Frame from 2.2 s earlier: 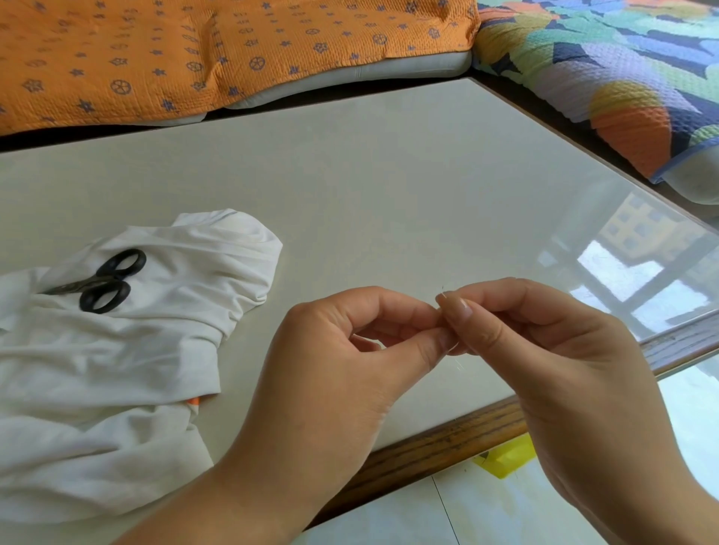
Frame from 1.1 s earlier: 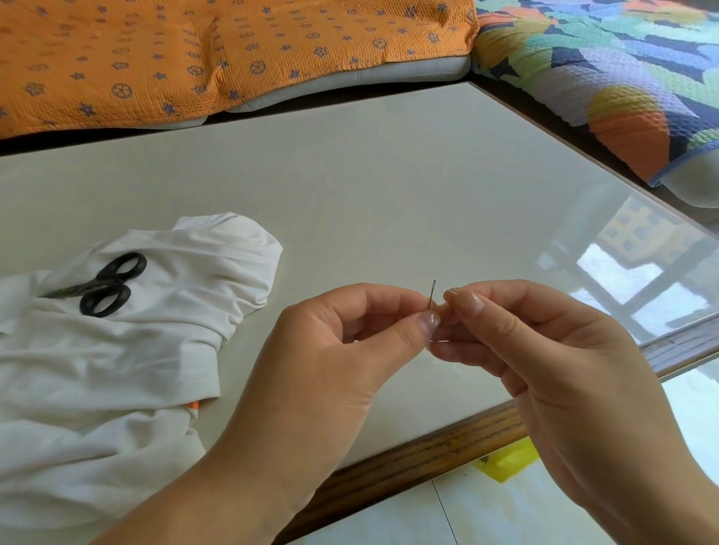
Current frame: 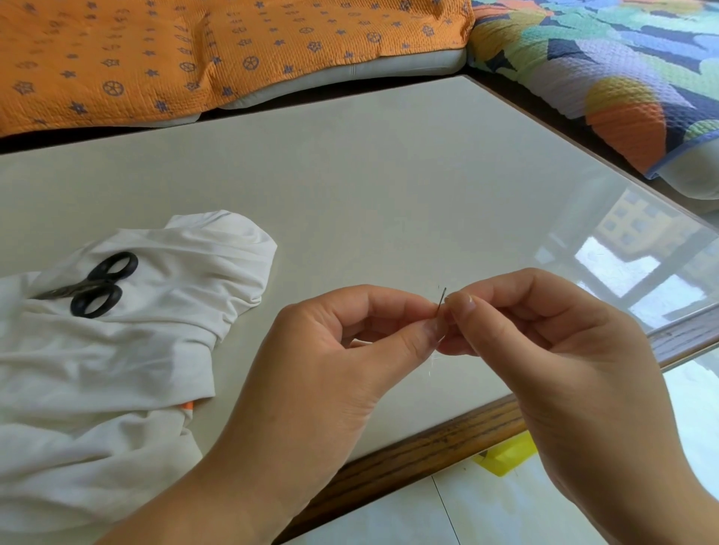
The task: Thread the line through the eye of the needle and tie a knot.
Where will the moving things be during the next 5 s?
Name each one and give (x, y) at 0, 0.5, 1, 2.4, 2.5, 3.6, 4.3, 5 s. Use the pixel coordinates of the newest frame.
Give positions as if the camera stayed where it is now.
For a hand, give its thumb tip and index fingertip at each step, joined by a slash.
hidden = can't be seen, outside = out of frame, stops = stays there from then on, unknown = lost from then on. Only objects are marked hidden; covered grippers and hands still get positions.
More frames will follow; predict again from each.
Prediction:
sewing needle: (440, 301) (440, 301) (441, 301) (439, 302) (439, 302) hidden (419, 343) (418, 348)
white thread: (433, 357) (432, 360) (436, 361) (434, 363) (434, 363) hidden (426, 354) (427, 314)
left hand: (461, 334)/(463, 307) (457, 333)/(460, 307) (457, 335)/(460, 307) (459, 335)/(459, 308) (460, 338)/(460, 307) (466, 330)/(465, 303) (439, 305)/(436, 226) (438, 305)/(434, 224)
right hand: (455, 312)/(446, 314) (458, 312)/(445, 316) (459, 311)/(444, 318) (454, 311)/(440, 316) (453, 310)/(441, 317) (441, 316)/(432, 312) (436, 319)/(424, 326) (419, 318)/(418, 333)

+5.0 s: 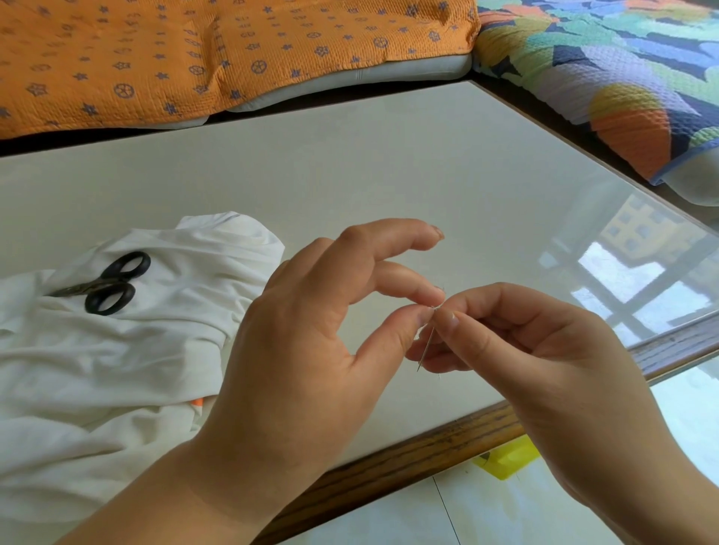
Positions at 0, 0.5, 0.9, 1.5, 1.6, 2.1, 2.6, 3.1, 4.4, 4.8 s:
sewing needle: (426, 348) (438, 351) (449, 325) (455, 211) (481, 197) (531, 168) (458, 202) (430, 211) (396, 202) (415, 177)
white thread: (435, 315) (428, 315) (414, 353) (408, 356) (384, 255) (411, 225) (437, 269) (393, 241) (375, 281) (352, 283)
left hand: (446, 307)/(443, 228) (412, 294)/(416, 233) (357, 282)/(358, 243) (327, 278)/(318, 244) (307, 276)/(298, 245) (213, 274)/(221, 249) (382, 243)/(387, 187) (361, 242)/(386, 252) (377, 236)/(389, 244) (354, 248)/(364, 263)
right hand: (427, 319)/(426, 334) (447, 326)/(434, 337) (437, 296)/(416, 284) (442, 226)/(424, 227) (459, 217)/(440, 220) (506, 191)/(488, 189) (442, 221)/(427, 220) (424, 223)/(401, 223) (386, 213)/(371, 223) (389, 191)/(377, 202)

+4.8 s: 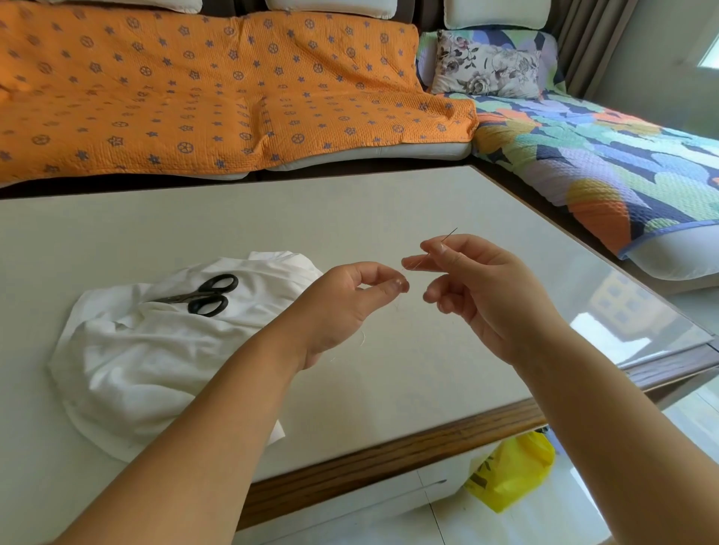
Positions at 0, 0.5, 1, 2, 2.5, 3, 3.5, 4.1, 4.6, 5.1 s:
sewing needle: (447, 237) (446, 223) (504, 201) (491, 224) (486, 234) (435, 263) (448, 259) (463, 256) (451, 262) (461, 254)
white thread: (401, 301) (414, 266) (424, 269) (400, 294) (387, 301) (368, 340) (394, 352) (408, 340) (409, 346) (425, 338)
left hand: (404, 278)/(409, 289) (404, 285)/(409, 299) (373, 302)/(389, 318) (290, 321)/(301, 338) (288, 309)/(298, 328) (338, 308)/(353, 316) (340, 304)/(353, 302) (305, 318)/(318, 321) (395, 314)/(404, 279) (373, 310)/(385, 315)
right hand: (431, 244)/(421, 250) (439, 226)/(424, 230) (489, 209)/(476, 210) (521, 244)/(511, 248) (482, 248)/(471, 251) (431, 271)/(422, 283) (398, 286)/(393, 297) (462, 275)/(452, 284) (447, 282)/(439, 292) (462, 273)/(452, 280)

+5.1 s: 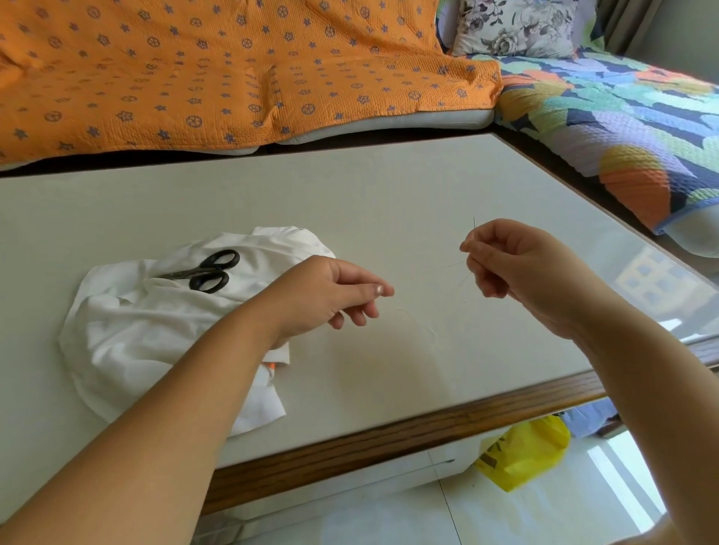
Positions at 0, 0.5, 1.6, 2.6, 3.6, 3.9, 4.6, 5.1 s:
sewing needle: (474, 228) hidden (414, 271) (430, 272) (423, 267) (416, 263) (413, 264) (407, 270)
white thread: (433, 318) (442, 324) (405, 319) (416, 323) (414, 326) (416, 328) (394, 307) (375, 285)
left hand: (377, 288)/(390, 294) (343, 293)/(356, 304) (368, 302)/(379, 312) (340, 286)/(349, 297) (336, 268)/(345, 291) (400, 293)/(415, 317) (400, 284)/(401, 281) (387, 263)/(374, 257)
right hand: (474, 249)/(463, 257) (494, 269)/(484, 280) (412, 286)/(409, 294) (433, 284)/(427, 292) (425, 281)/(414, 287) (417, 279)/(408, 284) (412, 279)/(402, 287) (402, 283)/(397, 293)

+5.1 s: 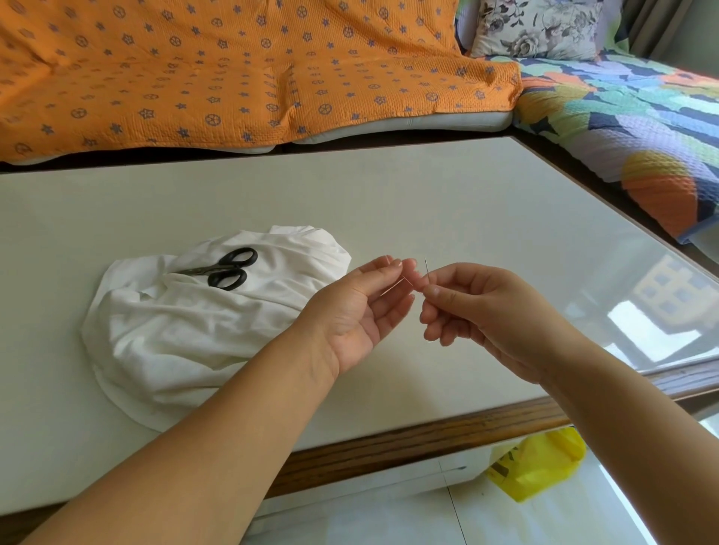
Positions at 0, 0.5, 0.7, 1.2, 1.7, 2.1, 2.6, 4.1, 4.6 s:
sewing needle: (427, 273) (434, 279) (442, 265) (492, 248) (521, 277) (495, 285) (460, 295) stops
white thread: (394, 288) (428, 346) (432, 329) (428, 294) (444, 314) (447, 320) (416, 327) hidden hidden
black-handled scissors: (219, 269) (219, 269) (219, 269) (219, 269) (219, 269) (219, 269) (219, 269) (219, 269) (217, 253)
left hand: (406, 266)/(393, 259) (393, 259)/(386, 241) (386, 259)/(379, 243) (340, 282)/(335, 266) (319, 291)/(319, 274) (317, 278)/(316, 266) (374, 291)/(371, 267) (334, 315)/(331, 331) (329, 323)/(324, 337)
right hand: (422, 286)/(416, 297) (430, 290)/(421, 298) (437, 279)/(430, 283) (494, 262)/(486, 268) (540, 296)/(529, 296) (526, 295)/(522, 286) (452, 269)/(438, 261) (243, 254)/(243, 256) (240, 256)/(260, 263)

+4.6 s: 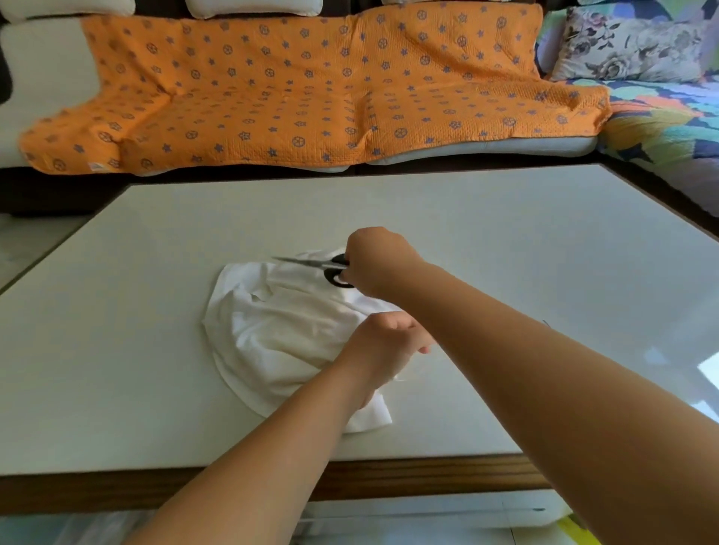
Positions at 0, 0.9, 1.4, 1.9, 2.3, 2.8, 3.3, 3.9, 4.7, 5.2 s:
white thread: hidden (452, 361) (450, 362) (455, 360) (441, 368) (448, 369) (436, 372) (462, 364) (474, 359) (421, 347)
black-handled scissors: (326, 266) (494, 342) (483, 338) (508, 298) (363, 252) (342, 275) stops
left hand: (425, 340)/(425, 354) (429, 299)/(435, 297) (432, 306)/(437, 305) (424, 304)/(428, 305) (414, 314)/(418, 317) (414, 301)/(419, 304) (424, 299)/(434, 309) (410, 308)/(427, 307) (425, 296)/(443, 307) (424, 304)/(440, 311)
right hand: (344, 270)/(362, 278) (508, 363)/(512, 363) (501, 354)/(499, 351) (511, 317)/(509, 314) (372, 265)/(387, 264) (424, 277)/(411, 293) (431, 297)/(424, 303) (466, 266)/(469, 284) (498, 291)/(474, 276) (456, 330)/(461, 333)

